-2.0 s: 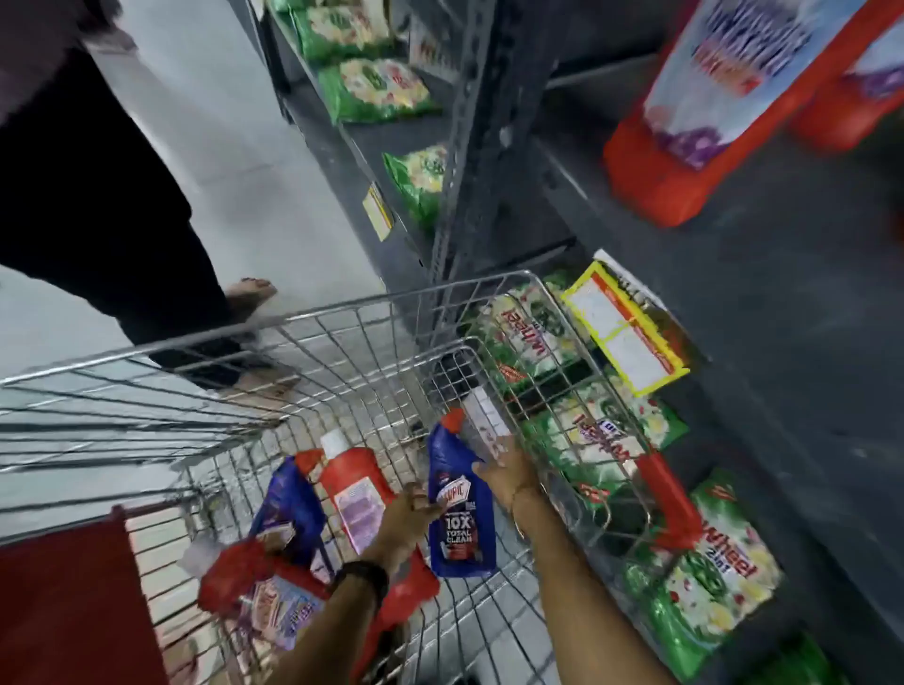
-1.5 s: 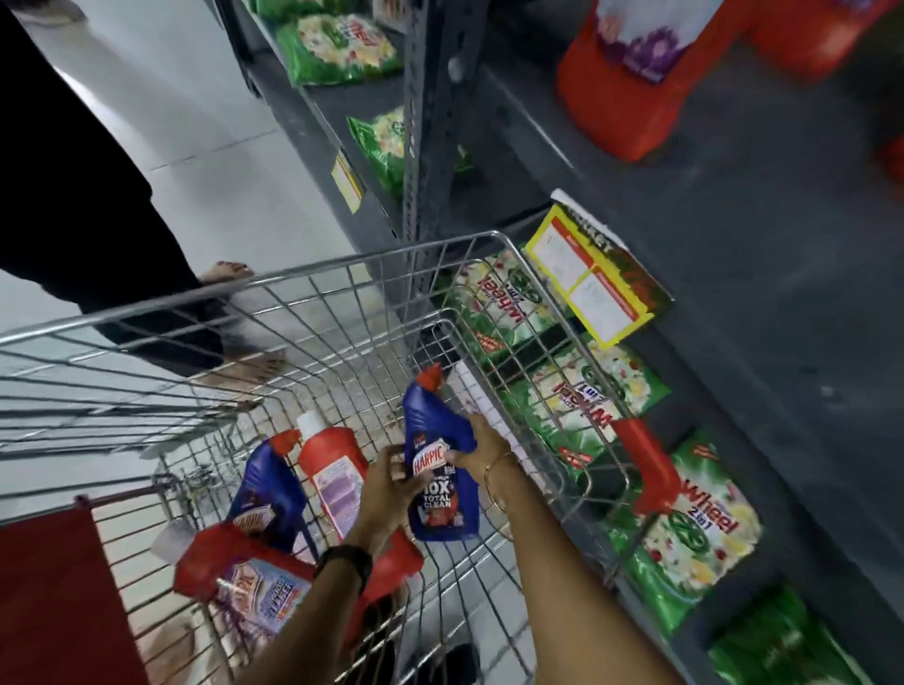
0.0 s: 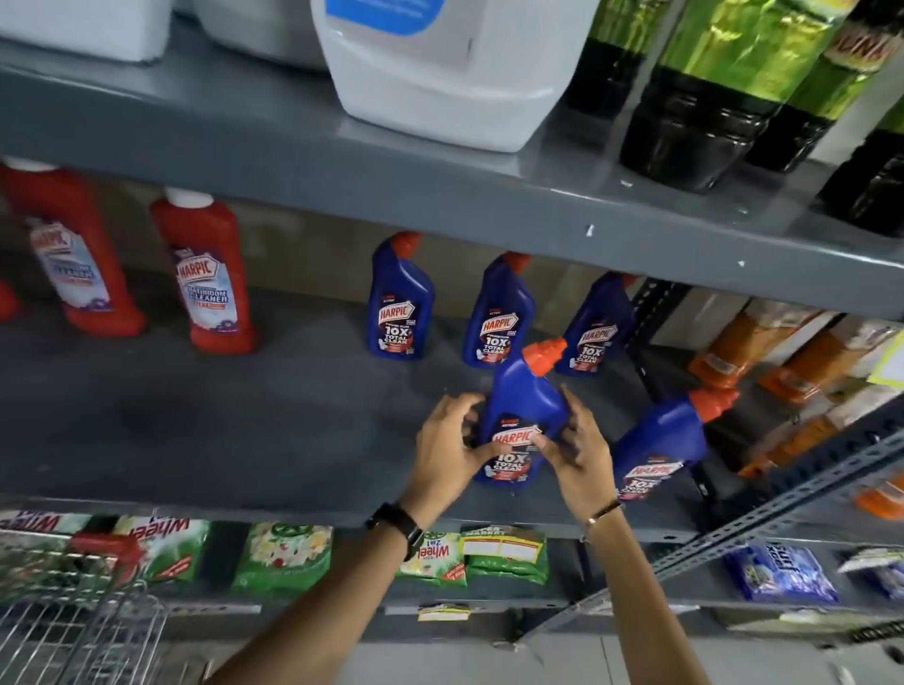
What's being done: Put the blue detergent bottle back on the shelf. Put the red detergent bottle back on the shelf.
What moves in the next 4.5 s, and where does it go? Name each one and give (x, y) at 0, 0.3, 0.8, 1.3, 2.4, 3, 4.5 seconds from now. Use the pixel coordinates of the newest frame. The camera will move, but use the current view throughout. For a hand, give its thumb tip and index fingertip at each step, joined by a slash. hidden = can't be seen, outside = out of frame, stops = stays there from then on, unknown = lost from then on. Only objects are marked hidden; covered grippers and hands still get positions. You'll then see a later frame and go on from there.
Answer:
blue Harpic bottle with orange cap: (520, 417) (531, 419) (479, 443) hidden hidden hidden hidden
red Harpic bottle with white cap: outside outside outside outside outside outside (20, 386)
left hand: (514, 445)/(489, 399) (523, 445)/(497, 402) (230, 419)/(210, 393) outside outside outside outside
right hand: (532, 439)/(557, 389) (546, 445)/(570, 400) (340, 460)/(368, 422) outside outside outside outside

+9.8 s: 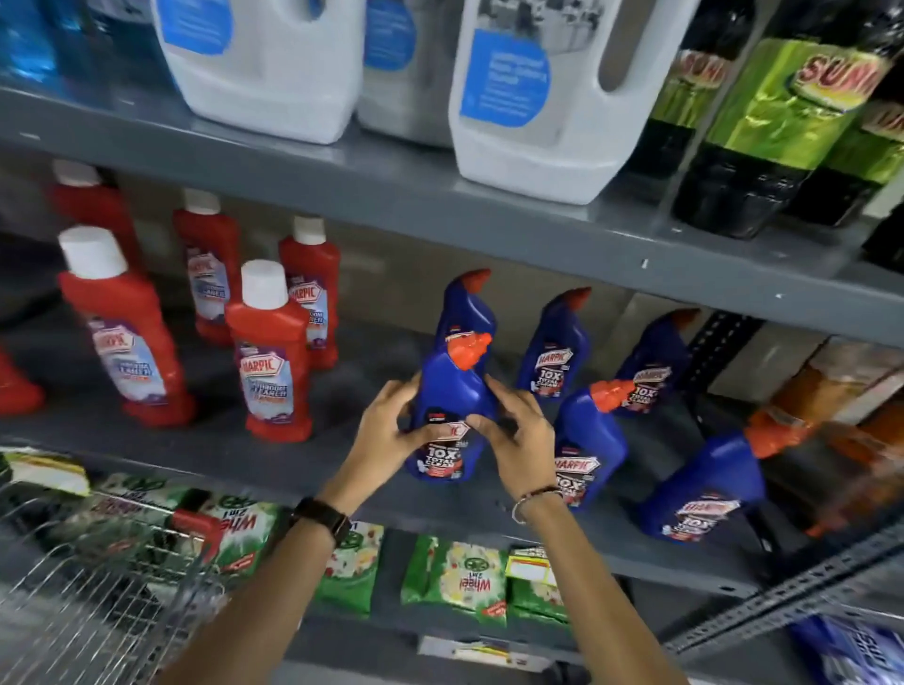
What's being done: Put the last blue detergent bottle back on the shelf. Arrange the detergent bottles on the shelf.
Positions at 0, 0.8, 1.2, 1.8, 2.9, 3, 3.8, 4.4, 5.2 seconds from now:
blue Harpic bottle with orange cap: (586, 446) (586, 446) (570, 446) (575, 459) (581, 470) stops
red Harpic bottle with white cap: (270, 359) (270, 359) (270, 359) (270, 359) (270, 359) (270, 359) (281, 356) (278, 372) (292, 371)
blue Harpic bottle with orange cap: (449, 410) (459, 420) (459, 420) (459, 420) (471, 439) (471, 439) (479, 445) stops
left hand: (460, 431)/(434, 377) (544, 528)/(541, 490) (554, 473)/(549, 452) (539, 493)/(531, 458) (449, 460)/(443, 437) (451, 462)/(447, 437) (251, 401)/(242, 368) (243, 413)/(244, 389) (116, 376)/(120, 357)
right hand: (470, 417)/(485, 377) (595, 523)/(622, 492) (593, 486)/(598, 461) (603, 503)/(621, 485) (495, 480)/(506, 451) (495, 482)/(506, 451) (286, 402)/(309, 379) (277, 418)/(289, 400) (153, 392)/(185, 381)

